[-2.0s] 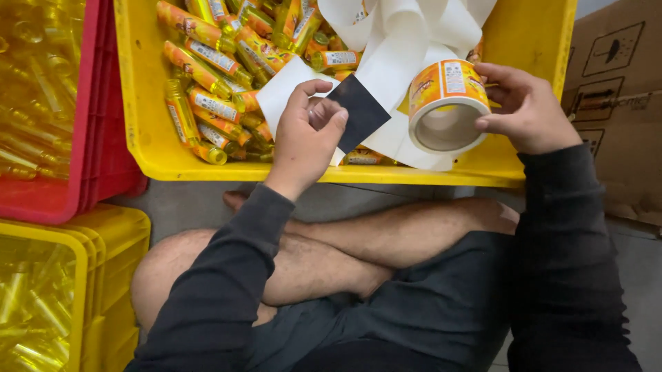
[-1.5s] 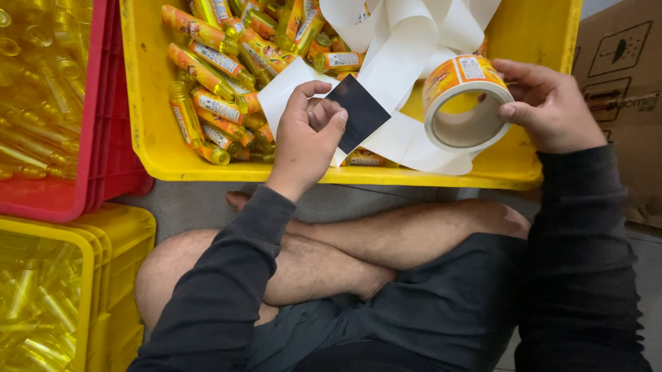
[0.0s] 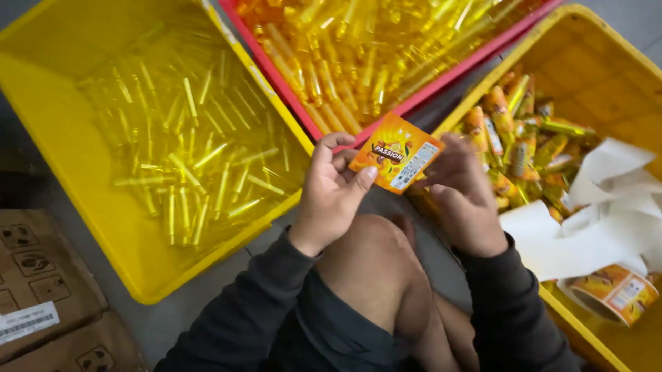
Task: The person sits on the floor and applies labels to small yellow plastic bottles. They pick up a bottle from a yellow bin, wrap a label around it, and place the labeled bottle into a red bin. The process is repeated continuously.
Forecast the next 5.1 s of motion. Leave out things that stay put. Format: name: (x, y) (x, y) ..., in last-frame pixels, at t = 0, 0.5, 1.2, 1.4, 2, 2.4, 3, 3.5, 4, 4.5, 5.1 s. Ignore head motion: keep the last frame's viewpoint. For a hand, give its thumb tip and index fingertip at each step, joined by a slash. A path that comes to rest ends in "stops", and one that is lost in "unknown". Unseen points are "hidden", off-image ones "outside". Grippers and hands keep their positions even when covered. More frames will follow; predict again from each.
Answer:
orange Passion label: (396, 153) (372, 83) (426, 130) (523, 201) (661, 305) (657, 294) (643, 296) (653, 296) (657, 293) (649, 288) (660, 289)
small yellow plastic bottle: hidden hidden (285, 26) (451, 111) (640, 264) (635, 245) (637, 254) (643, 260) (659, 263) stops
left hand: (372, 170)/(353, 139) (318, 83)/(313, 63) (309, 66)/(299, 43) (424, 141)/(430, 103) (627, 266)/(635, 249) (631, 257)/(629, 230) (634, 250)/(642, 238) (645, 252)/(654, 246) (657, 254)/outside (651, 255)/(661, 250) (656, 262)/outside
right hand: (432, 188)/(441, 143) (377, 90)/(371, 100) (429, 136)/(421, 156) (522, 207)/(525, 200) outside outside (648, 300)/(648, 291) outside/(658, 292) outside/(658, 289) (656, 292)/(652, 286) (657, 291)/(650, 284)

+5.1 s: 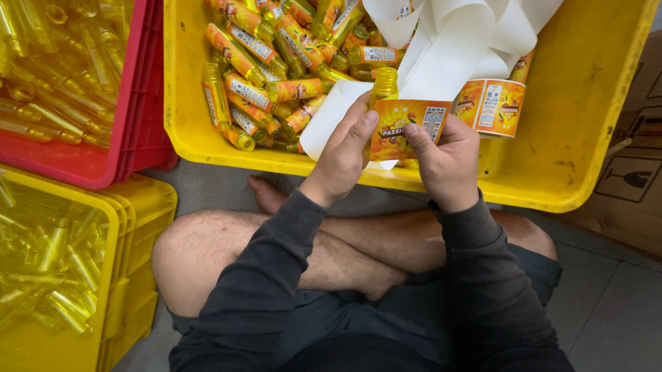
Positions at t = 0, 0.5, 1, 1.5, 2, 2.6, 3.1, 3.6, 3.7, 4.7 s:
white backing paper strip: (455, 43) (455, 43) (455, 43) (455, 43) (455, 43) (455, 43) (455, 43) (455, 43) (455, 43) (437, 71)
orange Passion label: (409, 129) (411, 130) (407, 122) (400, 132) (410, 129) (409, 135) (398, 131) (363, 128) (364, 126) (410, 37)
small yellow plastic bottle: (382, 111) (384, 111) (383, 109) (380, 121) (390, 113) (406, 125) (393, 124) (357, 122) (358, 121) (395, 32)
left hand: (368, 115)/(392, 88) (389, 127)/(398, 90) (401, 159)/(387, 88) (368, 113)/(396, 95) (405, 147)/(402, 98) (407, 151)/(411, 120) (407, 141)/(404, 111) (362, 109)/(364, 109) (364, 106)/(367, 105) (348, 113)/(333, 65)
right hand: (413, 130)/(410, 124) (412, 128)/(409, 127) (430, 110)/(424, 113) (420, 114)/(415, 124) (437, 108)/(429, 119) (429, 113)/(419, 127) (404, 128)/(411, 123) (377, 148)/(387, 122) (379, 148)/(388, 125) (380, 156)/(389, 130)

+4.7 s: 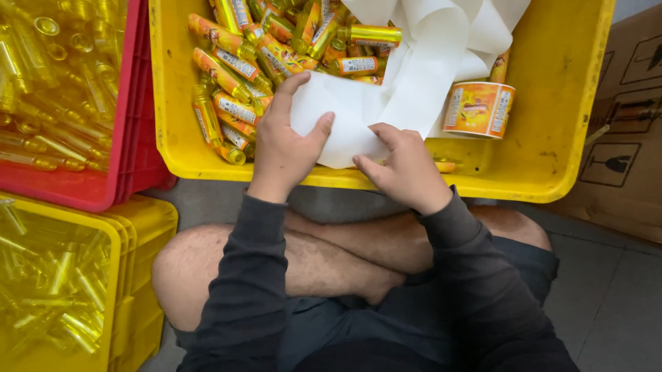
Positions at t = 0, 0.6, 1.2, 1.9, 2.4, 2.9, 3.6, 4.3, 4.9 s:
white backing paper strip: (419, 72) (425, 80) (426, 60) (420, 52) (416, 61) (428, 50) (449, 32) stops
orange Passion label: hidden hidden hidden (393, 114) (401, 140) (404, 149) (65, 150) (12, 135) (343, 108)
orange Passion label: hidden hidden hidden hidden hidden (368, 130) (398, 155) stops
left hand: (325, 120)/(306, 75) (353, 143)/(344, 119) (369, 142)/(361, 116) (370, 156)/(377, 136) (372, 170)/(376, 160) (320, 143)/(328, 102) (53, 211)/outside outside (215, 127)/(228, 98)
right hand: (361, 159)/(369, 133) (485, 126)/(471, 102) (376, 154)/(393, 129) (391, 141)/(417, 107) (410, 143)/(403, 139) (390, 178)/(449, 148) (86, 161)/(87, 156) (21, 141)/(21, 139) (353, 121)/(351, 106)

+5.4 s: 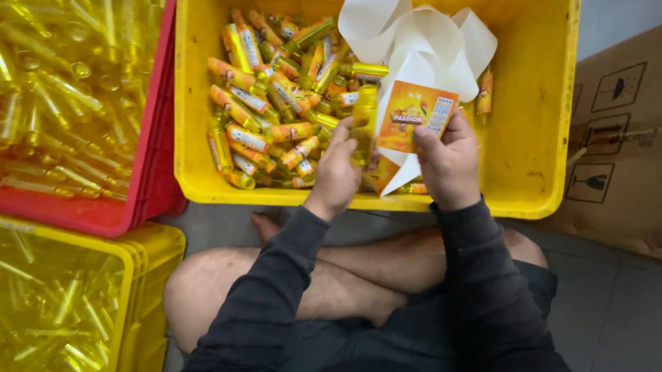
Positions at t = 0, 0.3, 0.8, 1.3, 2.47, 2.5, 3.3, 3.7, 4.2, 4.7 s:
orange Passion label: (417, 118) (416, 118) (415, 125) (401, 131) (385, 143) (385, 142) (381, 141) (383, 143) (387, 140) (374, 147)
small yellow plastic bottle: (363, 124) (348, 118) (351, 123) (352, 124) (355, 125) (355, 125) (356, 125) (358, 129) (363, 132) (349, 136)
left hand: (353, 139)/(365, 120) (356, 134)/(357, 117) (346, 135)/(361, 117) (339, 130)/(354, 110) (341, 129)/(363, 106) (341, 129)/(362, 106) (353, 133)/(365, 106) (360, 137)/(371, 108) (388, 175)/(378, 119) (345, 138)/(372, 107)
right hand: (421, 128)/(430, 108) (416, 128)/(422, 111) (412, 137)/(419, 116) (404, 135)/(408, 129) (389, 140)/(395, 137) (389, 140)/(394, 137) (389, 141)/(393, 136) (385, 142)/(390, 138) (408, 124)/(401, 140) (394, 135)/(394, 150)

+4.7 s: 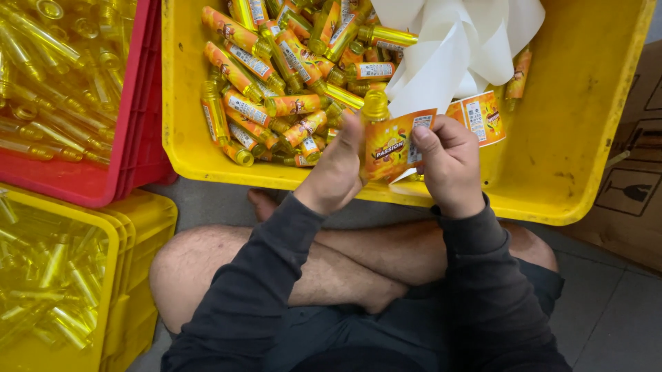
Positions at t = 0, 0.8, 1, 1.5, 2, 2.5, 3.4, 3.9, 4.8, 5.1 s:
white backing paper strip: (457, 43) (457, 43) (457, 43) (457, 43) (457, 43) (439, 60) (435, 54) (429, 55) (439, 58) (445, 68)
orange Passion label: (399, 144) (411, 147) (407, 144) (398, 143) (339, 81) (292, 59) stops
small yellow plastic bottle: (374, 132) (405, 138) (401, 133) (389, 135) (329, 85) (290, 60) stops
orange Passion label: (393, 162) (393, 162) (393, 162) (393, 162) (393, 162) (409, 138) (395, 122) (413, 135) (425, 142) (647, 104)
left hand: (368, 132)/(401, 96) (405, 170)/(409, 132) (395, 154)/(391, 115) (394, 144)/(394, 114) (347, 103)/(328, 72) (380, 162)/(375, 94) (394, 132)/(378, 95) (387, 145)/(411, 104) (379, 152)/(410, 112) (357, 132)/(357, 78)
right hand: (419, 128)/(416, 145) (432, 123)/(421, 143) (426, 126)/(419, 137) (384, 151)/(406, 125) (438, 130)/(467, 94) (431, 141)/(477, 74) (398, 137)/(396, 126) (404, 138)/(407, 124) (437, 132)/(428, 133) outside

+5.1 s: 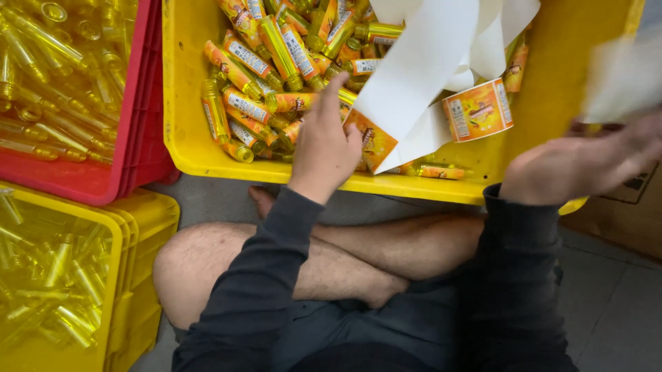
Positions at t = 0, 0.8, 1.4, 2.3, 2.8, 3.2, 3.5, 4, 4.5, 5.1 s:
white backing paper strip: (434, 62) (452, 36) stops
orange Passion label: (624, 81) (28, 129) outside (470, 107) (457, 101) (460, 104) (460, 107) (458, 106) (458, 107) (437, 122)
left hand: (346, 128)/(343, 74) (41, 170)/(9, 139) (94, 128)/(81, 129) (375, 121)/(371, 104) (373, 115)/(381, 108) (375, 117)/(383, 118) (377, 118)/(382, 112) (357, 110)/(389, 111) (371, 113)/(393, 118) (371, 116)/(378, 94)
right hand: (648, 133)/outside (85, 112)/(80, 108) (45, 120)/(40, 108) (469, 122)/(478, 89) (456, 118)/(463, 88) (459, 117)/(466, 87) (460, 118)/(468, 89) (458, 119)/(465, 86) (458, 120)/(464, 86) (445, 124)/(444, 94)

